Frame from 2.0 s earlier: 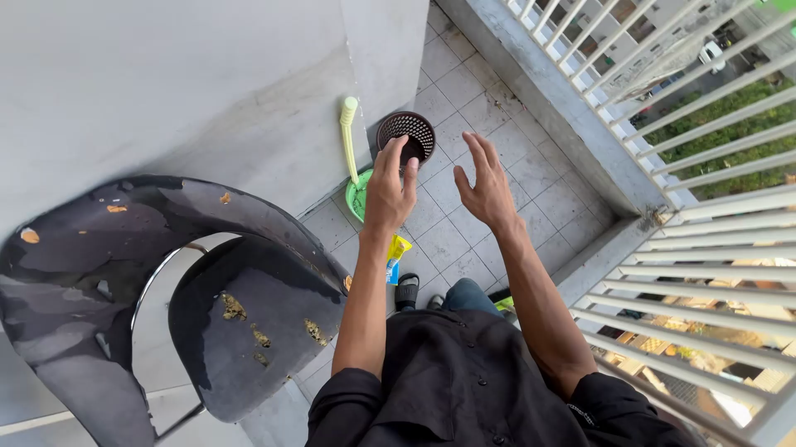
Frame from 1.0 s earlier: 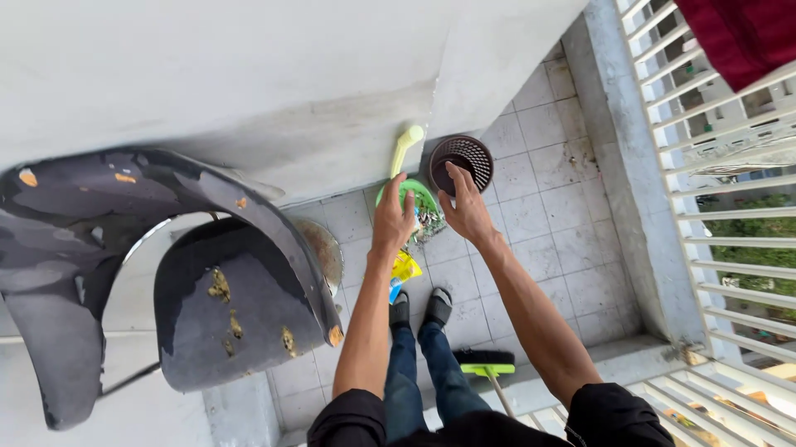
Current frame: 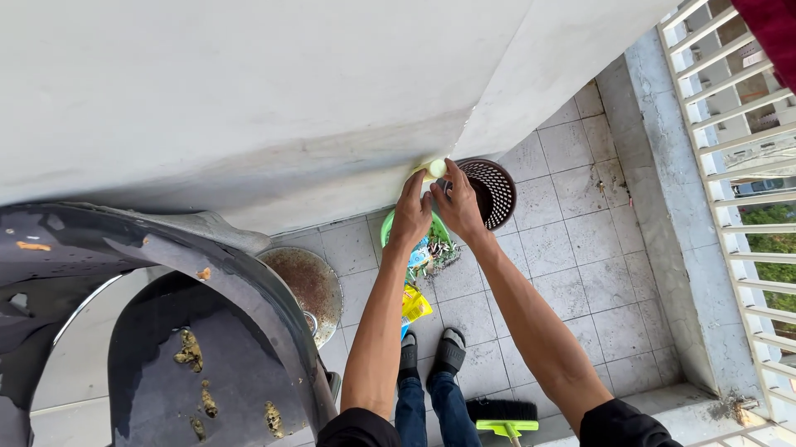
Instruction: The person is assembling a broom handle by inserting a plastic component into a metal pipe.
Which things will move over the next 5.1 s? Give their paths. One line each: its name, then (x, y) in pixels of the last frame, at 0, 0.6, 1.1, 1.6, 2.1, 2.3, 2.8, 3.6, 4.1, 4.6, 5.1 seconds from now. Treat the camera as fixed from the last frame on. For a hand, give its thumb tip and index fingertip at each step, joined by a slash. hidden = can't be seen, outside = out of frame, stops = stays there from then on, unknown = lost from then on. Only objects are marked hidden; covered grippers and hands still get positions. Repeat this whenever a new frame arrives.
green long-handled dustpan: (430, 238) (429, 235) (436, 269) (456, 311) (472, 342) (482, 349) (524, 339) (536, 339) (535, 338) (544, 316) (532, 295)
left hand: (427, 192)/(423, 169) (429, 193)/(427, 168) (437, 231)/(437, 206) (459, 284)/(459, 259) (487, 327)/(481, 298) (501, 344)/(490, 317) (514, 379)/(520, 354) (570, 442)/(556, 425) outside/(562, 443) outside outside/(553, 435)
right hand: (433, 186)/(447, 158) (435, 178)/(437, 161) (444, 223)/(445, 203) (461, 283)/(461, 262) (485, 337)/(483, 309) (493, 355)/(485, 322) (516, 403)/(522, 355) (536, 388)/(515, 362) (504, 354)/(495, 353) (512, 354)/(503, 348) (516, 354)/(509, 347)

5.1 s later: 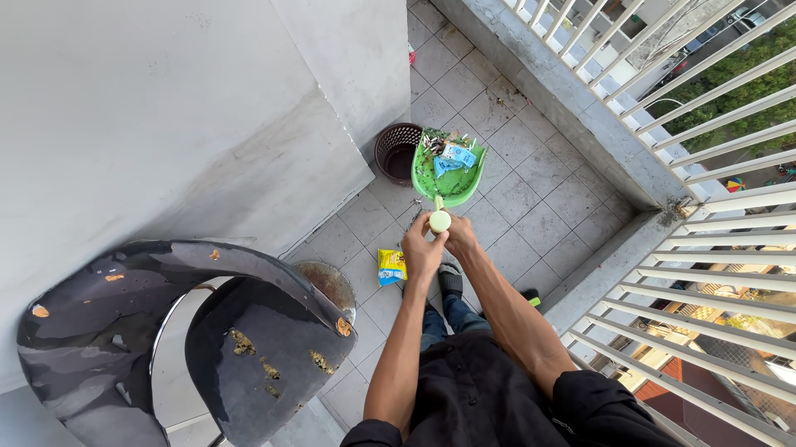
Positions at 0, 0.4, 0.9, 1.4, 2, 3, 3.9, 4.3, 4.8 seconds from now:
green long-handled dustpan: (445, 176) (446, 168) (441, 163) (423, 148) (431, 140) (443, 131) (434, 123) (433, 119) (430, 110)
left hand: (445, 230)/(434, 214) (427, 207)/(437, 221) (451, 218)/(454, 222) (449, 215)/(450, 215) (449, 210)/(452, 209) (447, 205)/(451, 204) (445, 180)/(446, 180) stops
right hand: (438, 210)/(434, 209) (442, 211)/(438, 215) (445, 221)/(444, 218) (444, 207)/(438, 210) (448, 198)/(444, 203) (452, 191)/(451, 192) (448, 170)/(450, 174) (445, 164)/(450, 164) (442, 160)/(457, 150)

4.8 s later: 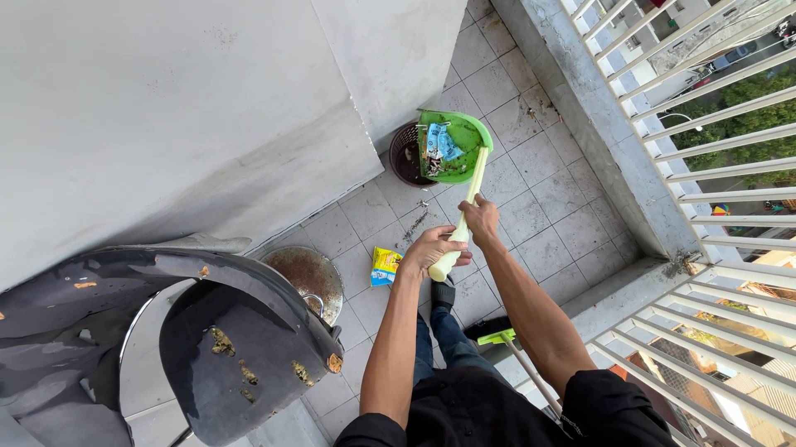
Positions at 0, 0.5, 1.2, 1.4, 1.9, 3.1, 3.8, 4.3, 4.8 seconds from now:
green long-handled dustpan: (461, 151) (458, 148) (453, 139) (452, 139) (448, 137) (445, 136) (443, 143) (442, 140) (444, 151)
left hand: (464, 245)/(460, 229) (462, 251)/(461, 230) (463, 258)/(462, 233) (463, 258)/(461, 231) (464, 259)/(461, 231) (460, 260)/(462, 234) (460, 262)/(464, 237) (459, 264)/(463, 240) (456, 269)/(462, 244)
right hand: (461, 205)/(479, 194) (459, 204)/(476, 190) (456, 205)/(473, 190) (456, 204)/(472, 190) (456, 204)/(470, 191) (448, 206)/(462, 191) (448, 209)/(459, 192) stops

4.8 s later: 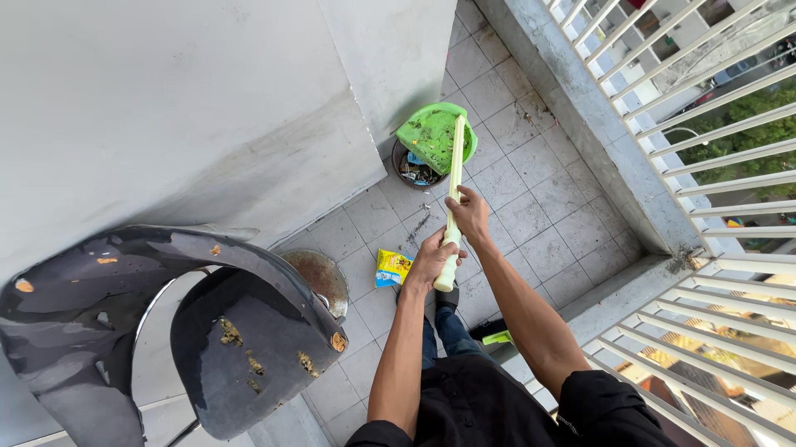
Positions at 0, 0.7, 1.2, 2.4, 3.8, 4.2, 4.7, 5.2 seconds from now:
green long-handled dustpan: (443, 139) (428, 181) (419, 209) (404, 283) (362, 253) (354, 242) (344, 216) (341, 200)
left hand: (456, 249)/(461, 228) (443, 222)/(452, 218) (435, 215)/(445, 217) (389, 213)/(407, 224) (342, 204)/(330, 186) (337, 200)/(323, 184) (332, 182)/(320, 169) (333, 174)/(319, 162)
right hand: (447, 199)/(458, 187) (444, 190)/(444, 185) (446, 199)/(439, 195) (393, 238)/(392, 208) (346, 203)/(330, 187) (337, 201)/(321, 188) (330, 183)/(317, 172) (331, 173)/(319, 160)

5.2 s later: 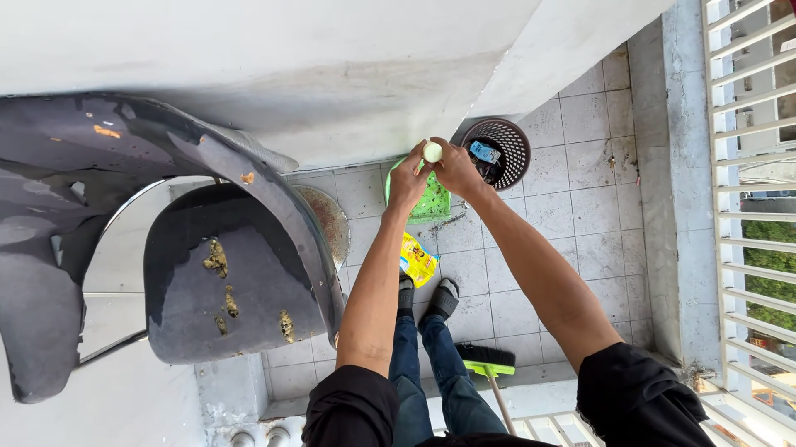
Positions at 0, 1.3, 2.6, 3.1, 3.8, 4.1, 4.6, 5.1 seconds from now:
left hand: (434, 162)/(426, 139) (428, 143)/(411, 126) (440, 239)/(436, 213) (559, 311)/(568, 276) outside outside outside outside
right hand: (434, 160)/(429, 138) (428, 144)/(434, 116) (471, 238)/(488, 210) (578, 330)/(620, 308) outside outside outside outside

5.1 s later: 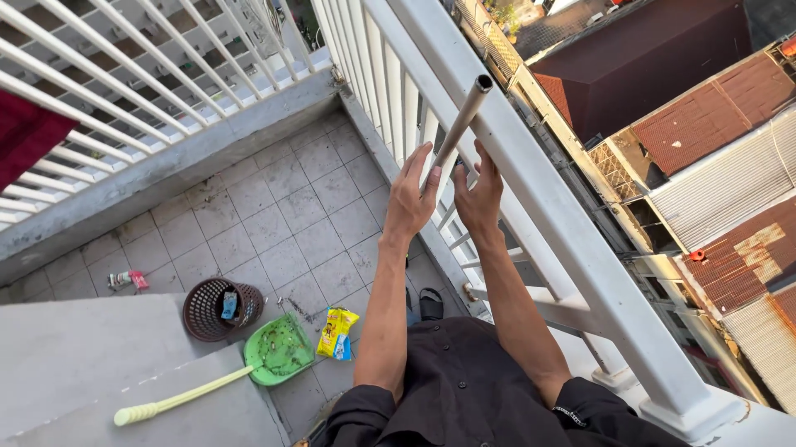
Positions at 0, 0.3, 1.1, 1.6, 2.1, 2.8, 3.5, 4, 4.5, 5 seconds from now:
green broom with metal handle: (450, 140) (454, 148) (393, 170) (352, 211) (331, 248) (334, 270) (330, 284) (312, 299) (291, 307) (283, 314)
left hand: (436, 167)/(428, 144) (455, 161)/(448, 139) (383, 178)/(376, 157) (325, 216)/(315, 198) (286, 270)/(285, 258) (274, 300)/(256, 280) (272, 325)/(274, 311) (251, 342)/(252, 327) (220, 355)/(222, 336) (192, 366)/(193, 350)
right hand: (460, 167)/(478, 140) (458, 165)/(476, 139) (385, 180)/(384, 157) (337, 226)/(339, 213) (321, 264)/(308, 250) (326, 287)/(323, 279) (327, 307)/(332, 295) (305, 325)/(296, 303) (280, 337)/(275, 312) (276, 334)/(282, 327)

